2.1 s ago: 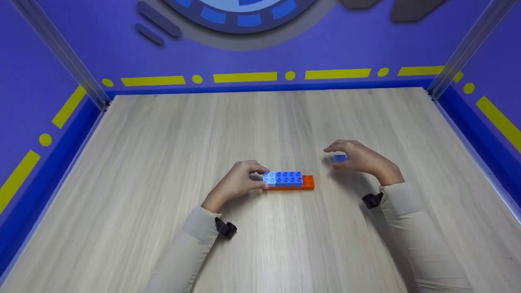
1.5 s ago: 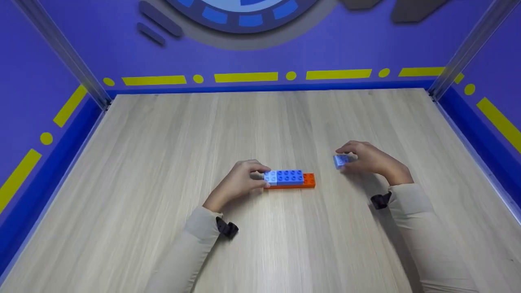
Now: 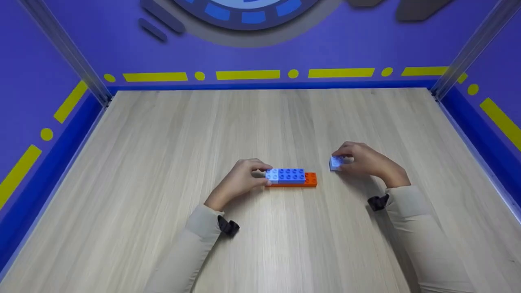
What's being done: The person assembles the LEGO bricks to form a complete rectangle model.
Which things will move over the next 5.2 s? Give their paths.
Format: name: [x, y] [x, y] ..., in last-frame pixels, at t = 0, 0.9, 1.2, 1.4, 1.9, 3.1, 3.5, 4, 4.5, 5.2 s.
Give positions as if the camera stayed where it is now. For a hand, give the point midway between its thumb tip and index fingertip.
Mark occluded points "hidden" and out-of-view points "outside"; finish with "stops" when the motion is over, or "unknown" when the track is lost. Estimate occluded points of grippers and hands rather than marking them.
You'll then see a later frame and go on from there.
small light blue LEGO brick: [336, 164] [324, 167] [320, 167] [318, 168] [314, 172] [311, 175] stops
right hand: [338, 165] [326, 169] [323, 171] [321, 172] [317, 176] [314, 178] stops

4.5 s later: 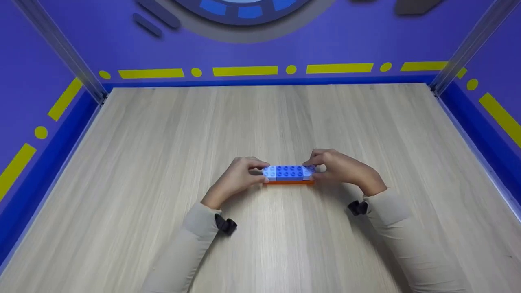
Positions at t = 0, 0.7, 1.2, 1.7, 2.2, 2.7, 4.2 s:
orange and blue LEGO assembly: [288, 175] [288, 174] [289, 175] [289, 175] [289, 174] [289, 169] [289, 151]
small light blue LEGO brick: [309, 173] [308, 173] [309, 173] [309, 173] [309, 172] [309, 165] [307, 146]
left hand: [272, 176] [272, 176] [272, 175] [272, 176] [273, 176] [273, 167] [270, 152]
right hand: [311, 175] [311, 176] [311, 176] [311, 178] [312, 175] [312, 168] [311, 147]

